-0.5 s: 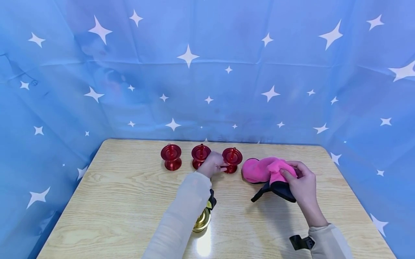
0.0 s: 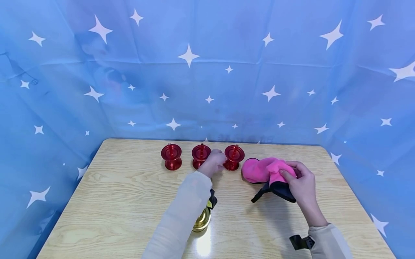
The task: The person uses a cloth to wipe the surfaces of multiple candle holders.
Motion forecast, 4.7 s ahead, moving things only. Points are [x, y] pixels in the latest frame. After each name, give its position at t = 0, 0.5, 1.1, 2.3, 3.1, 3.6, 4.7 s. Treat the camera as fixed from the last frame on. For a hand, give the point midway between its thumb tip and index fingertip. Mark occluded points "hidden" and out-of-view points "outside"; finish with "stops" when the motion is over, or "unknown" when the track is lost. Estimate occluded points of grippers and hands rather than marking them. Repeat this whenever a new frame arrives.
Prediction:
pink and black cloth: [270, 175] [270, 174] [271, 176] [272, 178] [260, 189] [251, 189] [251, 186]
gold candle holder: [202, 219] [202, 219] [202, 219] [204, 218] [232, 187] [231, 186] [234, 186]
left hand: [230, 155] [224, 131] [204, 151] [202, 209] [230, 180] [232, 180] [238, 182]
right hand: [287, 167] [289, 167] [289, 168] [290, 170] [269, 182] [254, 185] [247, 187]

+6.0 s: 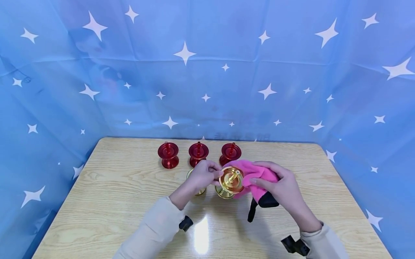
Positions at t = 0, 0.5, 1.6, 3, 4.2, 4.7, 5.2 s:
pink and black cloth: [255, 178] [242, 180] [252, 182] [243, 191] [241, 181] [240, 185] [244, 182]
right hand: [256, 172] [239, 187] [249, 183] [250, 186] [245, 181] [242, 183] [248, 176]

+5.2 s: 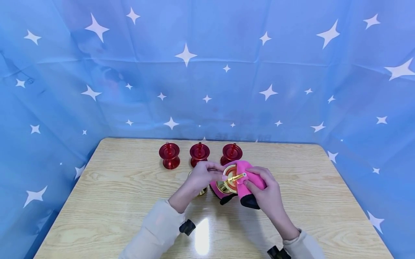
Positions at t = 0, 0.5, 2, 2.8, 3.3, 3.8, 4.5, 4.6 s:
pink and black cloth: [244, 183] [243, 186] [240, 185] [241, 185] [241, 185] [247, 191] stops
gold candle holder: [229, 181] [229, 178] [227, 177] [226, 184] [227, 186] [225, 173] [232, 173] [231, 173]
left hand: [232, 174] [232, 174] [229, 174] [230, 177] [229, 177] [222, 165] [233, 171] [233, 170]
right hand: [249, 177] [249, 181] [245, 182] [247, 183] [245, 182] [256, 188] [253, 183] [253, 182]

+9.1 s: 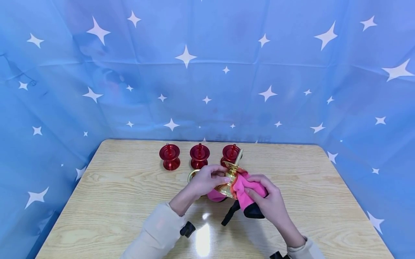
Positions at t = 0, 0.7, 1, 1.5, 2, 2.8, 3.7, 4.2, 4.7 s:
left hand: [235, 176] [235, 180] [236, 181] [233, 182] [235, 183] [233, 183] [234, 184] [233, 188] [231, 187]

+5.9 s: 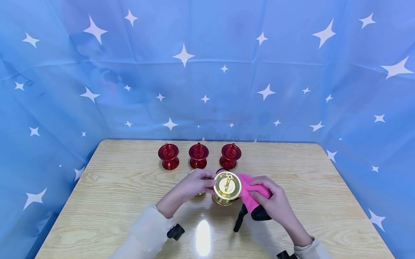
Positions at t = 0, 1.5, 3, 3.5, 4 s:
pink and black cloth: [250, 194] [259, 186] [251, 175] [238, 179] [239, 178]
gold candle holder: [226, 188] [196, 217] stops
gold candle holder: [197, 183] [197, 183] [219, 171] [216, 176] [220, 177]
left hand: [223, 184] [191, 184] [218, 165] [222, 171] [225, 176]
right hand: [256, 189] [281, 180] [259, 171] [239, 172] [235, 173]

